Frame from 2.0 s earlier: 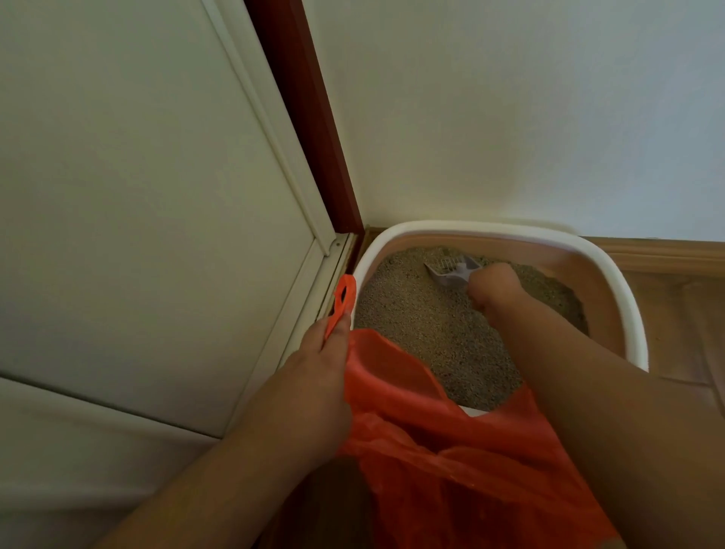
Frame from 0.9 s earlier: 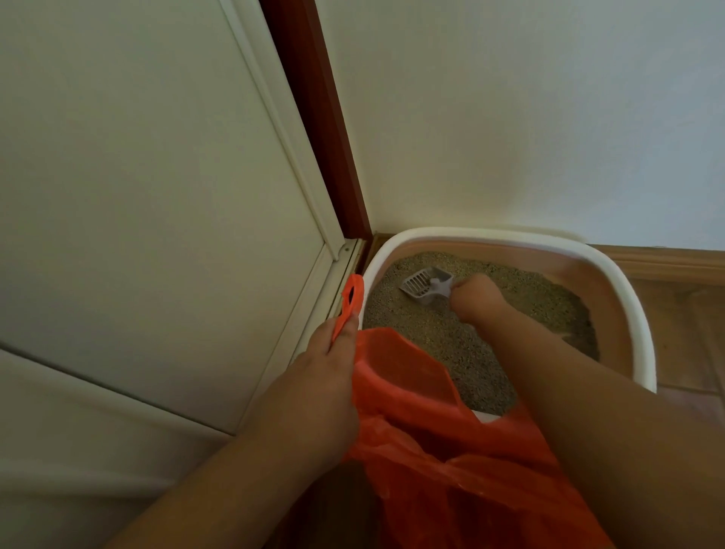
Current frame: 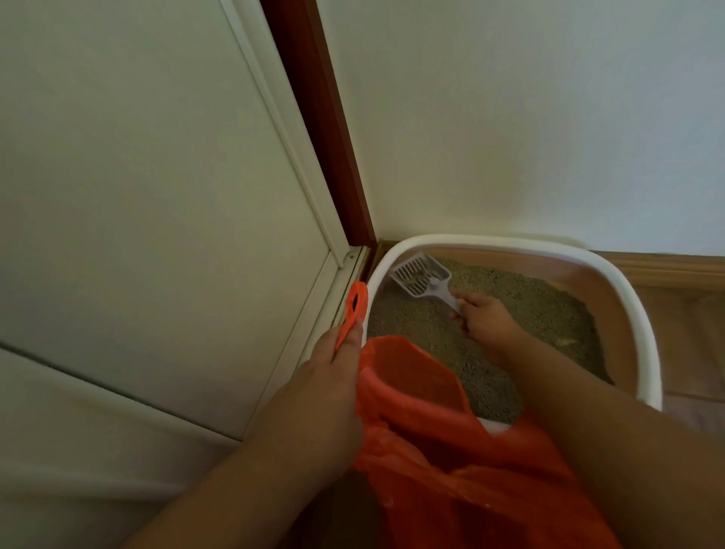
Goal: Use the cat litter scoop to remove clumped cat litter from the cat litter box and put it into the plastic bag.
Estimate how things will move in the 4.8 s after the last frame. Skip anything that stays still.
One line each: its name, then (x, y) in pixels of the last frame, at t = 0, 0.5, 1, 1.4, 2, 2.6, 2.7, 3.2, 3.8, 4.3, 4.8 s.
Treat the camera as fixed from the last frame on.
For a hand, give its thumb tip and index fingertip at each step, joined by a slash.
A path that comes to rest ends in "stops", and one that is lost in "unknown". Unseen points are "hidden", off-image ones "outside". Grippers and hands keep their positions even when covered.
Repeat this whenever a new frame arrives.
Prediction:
grey slotted litter scoop: (429, 282) (500, 305) (508, 303) (493, 305) (466, 405) (461, 368) (466, 333) (524, 326) (550, 348) (508, 385) (464, 380)
red plastic bag: (464, 464) (510, 495) (518, 510) (509, 522) (507, 529) (506, 529) (499, 524) (486, 519) (479, 533) (481, 534) (466, 526)
left hand: (356, 389)/(361, 298) (377, 408)/(388, 305) (379, 415)/(392, 299) (390, 438)/(368, 298) (360, 409)/(358, 282) (369, 417)/(368, 291) (360, 419)/(363, 306) (338, 431)/(358, 376) (319, 432)/(326, 445) (322, 437)/(333, 455) (319, 422)/(337, 439)
right hand: (464, 304)/(454, 295) (559, 321)/(538, 312) (575, 323)/(551, 313) (588, 295)/(556, 293) (513, 368)/(477, 364) (513, 334)/(497, 326) (523, 303)/(518, 302) (556, 329)/(558, 330) (574, 349)/(586, 341) (547, 369)/(555, 380) (487, 378)/(479, 389)

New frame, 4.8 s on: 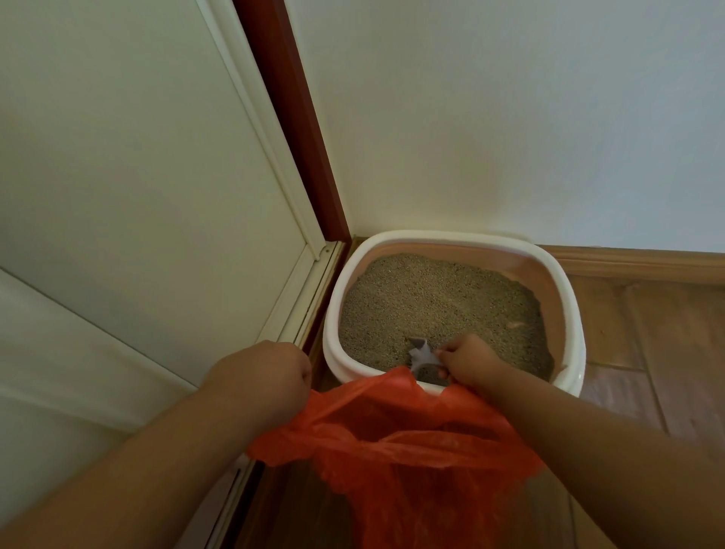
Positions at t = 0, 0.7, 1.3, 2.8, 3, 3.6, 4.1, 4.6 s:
grey slotted litter scoop: (424, 357) (437, 297) (447, 295) (477, 338) (503, 361) (517, 374) (504, 380) (504, 380)
red plastic bag: (410, 458) (424, 454) (429, 453) stops
left hand: (289, 379)/(305, 394) (303, 375)/(323, 380) (309, 369)/(326, 361) (303, 369)/(327, 327) (306, 369)/(327, 326) (312, 364)/(338, 315) (321, 352)/(340, 302) (322, 347)/(343, 297)
right hand: (444, 354)/(437, 364) (473, 309)/(462, 306) (484, 304)/(472, 302) (500, 324)/(505, 333) (526, 332)/(538, 340) (551, 348)/(550, 341) (488, 359)/(472, 337) (475, 335)/(484, 340)

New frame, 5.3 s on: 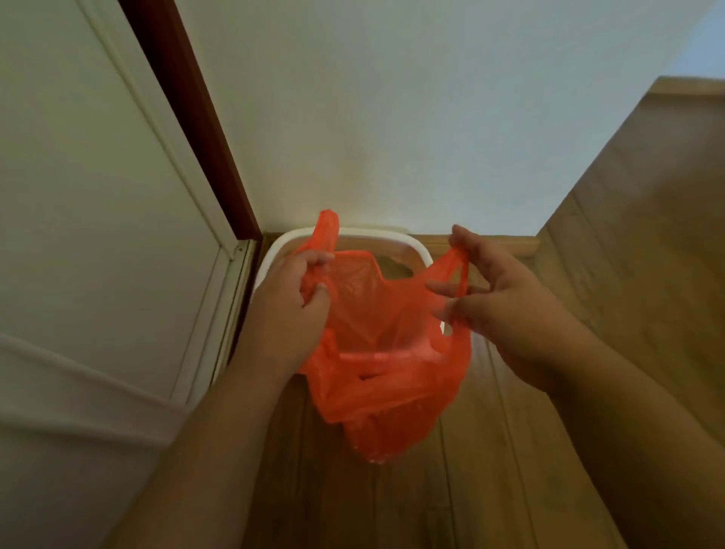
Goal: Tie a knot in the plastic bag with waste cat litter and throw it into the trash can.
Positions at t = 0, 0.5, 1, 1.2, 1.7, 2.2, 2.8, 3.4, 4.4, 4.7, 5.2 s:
red plastic bag: (383, 351) (399, 383) (433, 395) (435, 396) (468, 436) (471, 454) (478, 427) (478, 446) (463, 447) (473, 426) (471, 435)
left hand: (322, 280)/(334, 250) (235, 267)/(242, 243) (357, 275)/(377, 275) (380, 289)/(409, 258) (453, 334)/(464, 340) (478, 336)/(482, 319) (468, 370)/(474, 375) (493, 365)/(497, 387) (479, 352)/(485, 332) (497, 347)/(471, 320) (428, 291)/(431, 326)
right hand: (445, 311)/(450, 225) (609, 297)/(592, 283) (523, 293)/(512, 297) (510, 296)/(491, 281) (480, 307)/(471, 303) (459, 308)/(434, 295) (569, 268)/(507, 280) (515, 316)/(480, 274) (480, 345)/(447, 321) (489, 325)/(462, 288) (469, 352)/(460, 352)

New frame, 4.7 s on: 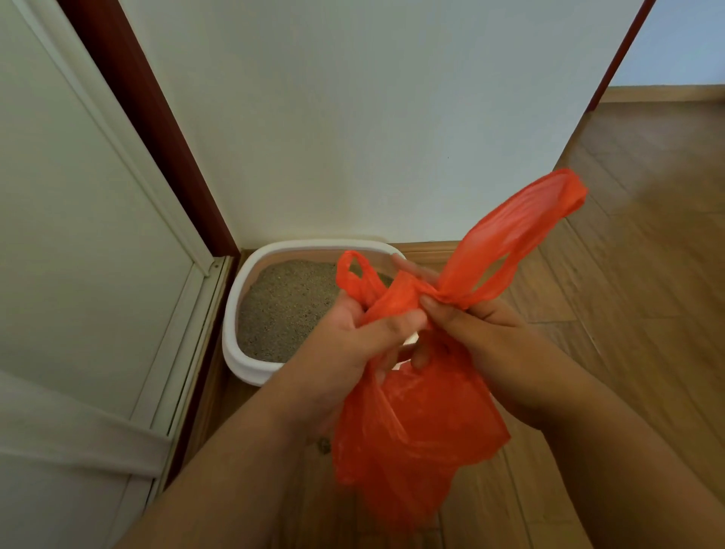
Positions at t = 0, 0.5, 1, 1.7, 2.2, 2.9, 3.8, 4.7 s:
red plastic bag: (413, 413) (415, 425) (403, 438) (424, 425) (420, 434) (403, 411) (404, 416) (384, 407)
left hand: (431, 322)/(415, 302) (366, 274)/(370, 310) (390, 343)/(439, 350) (415, 343)/(432, 328) (391, 320)/(390, 328) (395, 319)/(383, 279) (324, 271)/(326, 296) (257, 271)/(257, 282)
right hand: (424, 300)/(394, 264) (409, 333)/(402, 336) (428, 291)/(420, 319) (419, 319)/(469, 308) (395, 326)/(424, 319) (408, 306)/(427, 308) (447, 252)/(404, 300) (433, 283)/(456, 304)

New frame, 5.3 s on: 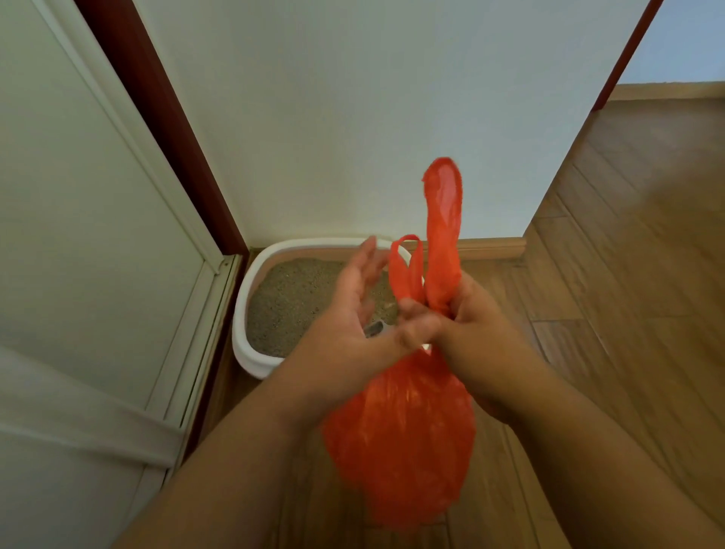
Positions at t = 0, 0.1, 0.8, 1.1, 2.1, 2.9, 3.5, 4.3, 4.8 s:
red plastic bag: (401, 430) (403, 443) (414, 438) (401, 456) (404, 442) (396, 404) (387, 414) (398, 424) (416, 358)
left hand: (436, 327)/(385, 241) (455, 402)/(412, 272) (411, 362)/(424, 349) (415, 349)/(410, 346) (383, 345)/(385, 338) (385, 291)/(378, 261) (413, 325)/(400, 233) (399, 297)/(387, 267) (416, 239)/(409, 198)
right hand: (404, 299)/(401, 285) (413, 289)/(407, 293) (425, 277)/(446, 290) (431, 274)/(446, 283) (439, 267)/(430, 263) (405, 311)/(395, 262) (397, 294)/(385, 292) (386, 338)/(388, 257) (410, 266)/(417, 193)

